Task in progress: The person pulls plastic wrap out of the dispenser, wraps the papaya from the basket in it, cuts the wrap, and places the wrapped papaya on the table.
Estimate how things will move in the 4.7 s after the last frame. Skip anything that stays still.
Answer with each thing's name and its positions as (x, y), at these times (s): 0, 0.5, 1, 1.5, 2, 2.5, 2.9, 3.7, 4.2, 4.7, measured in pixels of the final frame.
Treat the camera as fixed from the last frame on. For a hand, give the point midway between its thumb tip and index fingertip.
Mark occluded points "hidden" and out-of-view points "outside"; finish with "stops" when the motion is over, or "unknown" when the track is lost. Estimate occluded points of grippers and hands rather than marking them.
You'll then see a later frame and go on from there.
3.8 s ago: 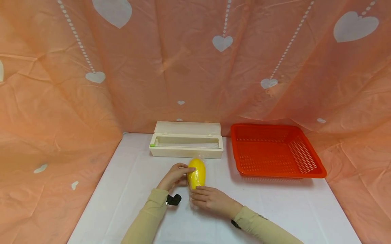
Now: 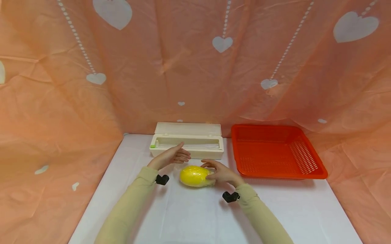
left hand: (185, 150) (186, 168) (192, 172) stops
right hand: (201, 170) (207, 167) (204, 169) (203, 167) (206, 171) (195, 193) (192, 199) (193, 192) (194, 179) (196, 171)

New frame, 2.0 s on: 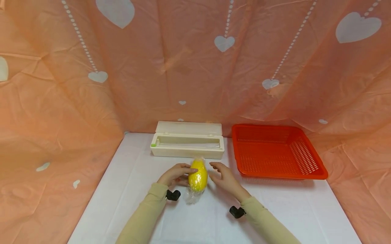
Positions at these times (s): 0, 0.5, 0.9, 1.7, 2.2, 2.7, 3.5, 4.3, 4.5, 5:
right hand: (207, 170) (195, 192) (192, 198) (193, 191) (195, 178) (197, 170) stops

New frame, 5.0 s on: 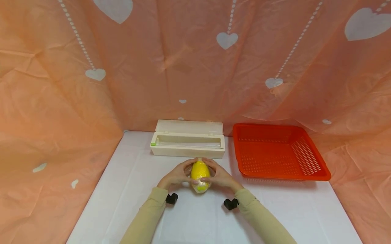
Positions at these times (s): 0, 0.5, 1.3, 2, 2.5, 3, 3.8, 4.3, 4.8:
right hand: (199, 170) (198, 169) (200, 167) (204, 173) (204, 173) (208, 169) (209, 169) (206, 169) (206, 168)

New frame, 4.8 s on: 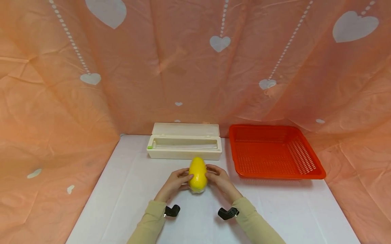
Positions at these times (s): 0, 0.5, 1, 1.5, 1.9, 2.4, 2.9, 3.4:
right hand: (203, 170) (204, 170) (206, 170) (205, 169) (204, 170) (203, 172) (205, 171) (214, 176)

